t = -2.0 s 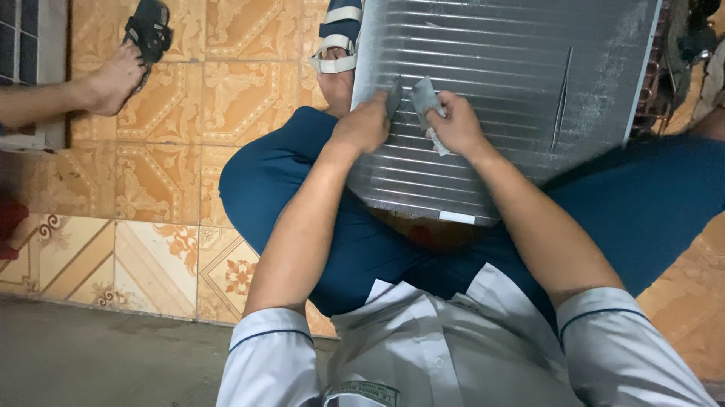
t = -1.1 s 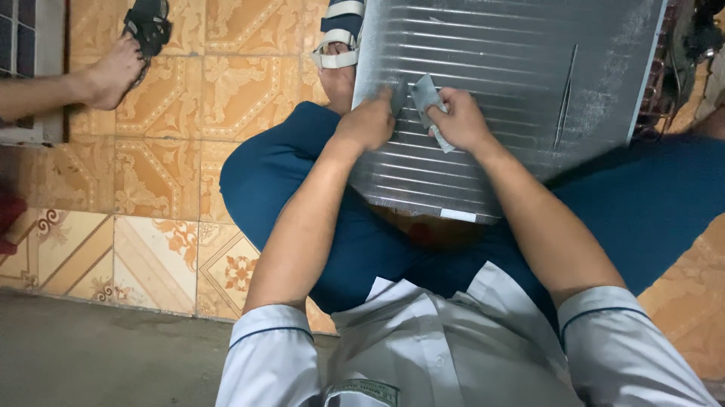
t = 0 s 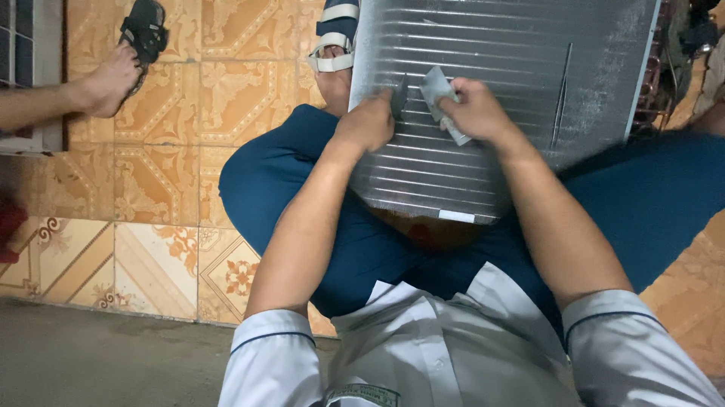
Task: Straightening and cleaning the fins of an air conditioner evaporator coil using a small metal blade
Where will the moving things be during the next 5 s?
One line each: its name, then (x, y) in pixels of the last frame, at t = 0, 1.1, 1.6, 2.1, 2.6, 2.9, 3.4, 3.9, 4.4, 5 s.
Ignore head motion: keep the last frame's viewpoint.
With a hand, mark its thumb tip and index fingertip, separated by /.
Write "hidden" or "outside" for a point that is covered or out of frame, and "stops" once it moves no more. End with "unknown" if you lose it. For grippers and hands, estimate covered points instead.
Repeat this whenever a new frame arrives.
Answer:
small dark metal blade: (399, 97) (406, 97) (407, 98) (407, 99) (410, 101) (394, 78) (404, 96) (406, 99) stops
left hand: (388, 115)/(387, 99) (397, 118)/(398, 95) (397, 118)/(395, 95) (399, 119)/(398, 102) (400, 124)/(403, 98) (389, 104)/(385, 81) (393, 119)/(391, 98) stops

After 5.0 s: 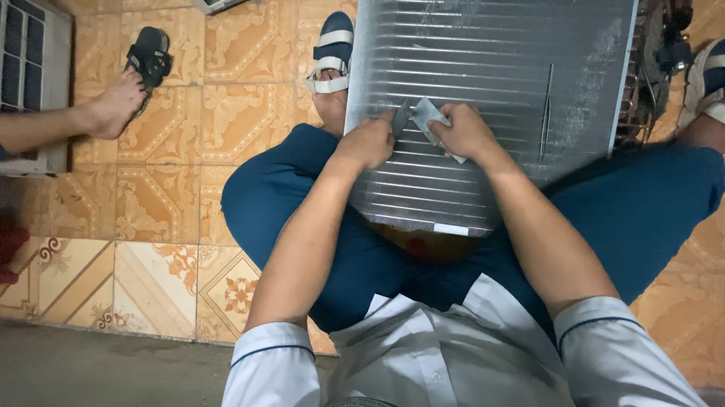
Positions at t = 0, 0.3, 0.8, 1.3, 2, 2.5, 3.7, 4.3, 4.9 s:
small dark metal blade: (400, 119) (400, 119) (374, 111) (376, 144) (374, 146) (376, 131) (389, 125) (390, 127) (392, 133)
wide light gray metal blade: (433, 124) (433, 123) (471, 90) (473, 134) (468, 130) (465, 115) (425, 134) (423, 142) (416, 140)
left hand: (389, 139)/(388, 119) (390, 138)/(389, 120) (363, 140)/(364, 113) (362, 156)/(367, 140) (362, 160)/(366, 147) (361, 150)/(366, 126) (378, 141)/(377, 126) (382, 142)/(379, 128) (385, 150)/(387, 134)
right hand: (433, 127)/(438, 132) (433, 128)/(437, 131) (460, 116)/(464, 84) (473, 137)/(469, 140) (473, 128)/(494, 147) (472, 121)/(473, 121) (427, 143)/(428, 141) (418, 148)/(421, 152) (411, 152)/(415, 156)

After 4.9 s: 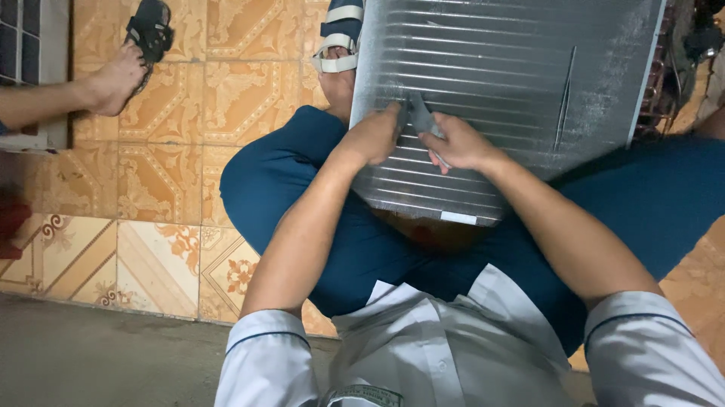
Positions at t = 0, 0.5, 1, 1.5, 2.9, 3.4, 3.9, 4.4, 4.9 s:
small dark metal blade: (401, 116) (390, 86) (416, 98) (421, 100) (423, 84) (421, 103) stops
wide light gray metal blade: (426, 124) (463, 88) (457, 101) (455, 103) (459, 85) (454, 103) stops
left hand: (393, 134)/(395, 117) (381, 106)/(380, 93) (402, 117)/(403, 94) (405, 119)/(407, 97) (409, 102)/(410, 84) (407, 117)/(408, 98) (406, 118)/(409, 97) (405, 121)/(408, 100) (406, 117)/(408, 93)
right hand: (420, 137)/(424, 141) (461, 99)/(460, 105) (458, 110)/(465, 116) (457, 114)/(462, 117) (462, 94)/(467, 99) (456, 115)/(460, 116) stops

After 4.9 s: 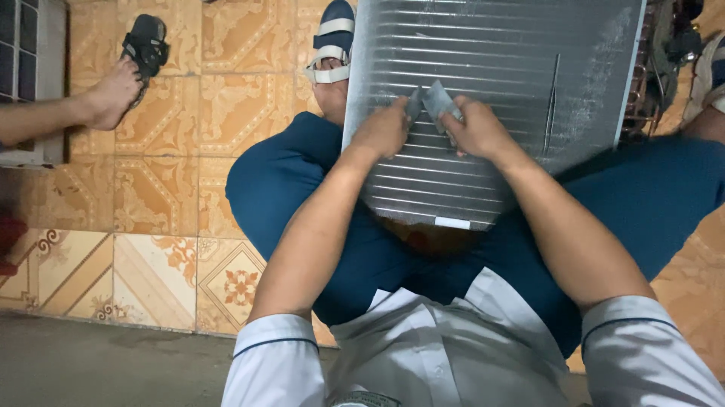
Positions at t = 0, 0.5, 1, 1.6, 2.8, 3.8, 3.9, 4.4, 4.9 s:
left hand: (398, 125)/(399, 102) (401, 126)/(400, 116) (396, 119)/(395, 104) (397, 120)/(398, 108) (399, 121)/(400, 102) (396, 128)/(401, 107) (396, 126)/(401, 108) (405, 120)/(410, 105) (387, 132)/(396, 105)

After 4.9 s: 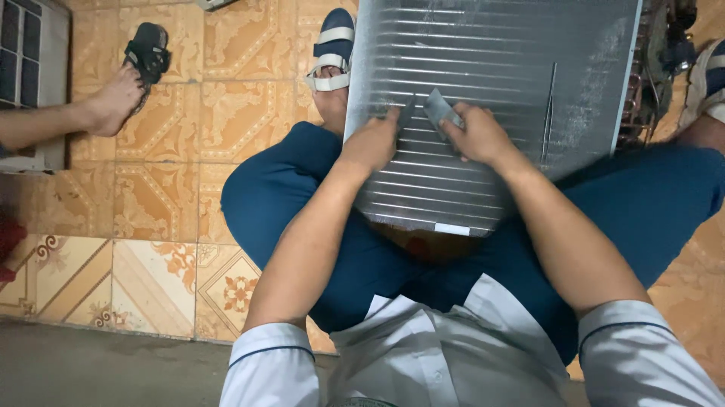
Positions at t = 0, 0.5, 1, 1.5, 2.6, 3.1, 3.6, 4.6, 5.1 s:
small dark metal blade: (406, 114) (409, 115) (409, 115) (410, 115) (407, 115) (407, 114) (411, 114) (409, 109) (390, 103)
left hand: (386, 139)/(394, 112) (391, 139)/(397, 117) (391, 136)/(395, 113) (393, 143)/(397, 121) (391, 132)/(395, 110) (394, 132)/(397, 112) (399, 129)/(400, 113) (399, 128)/(399, 113) (379, 131)/(377, 114)

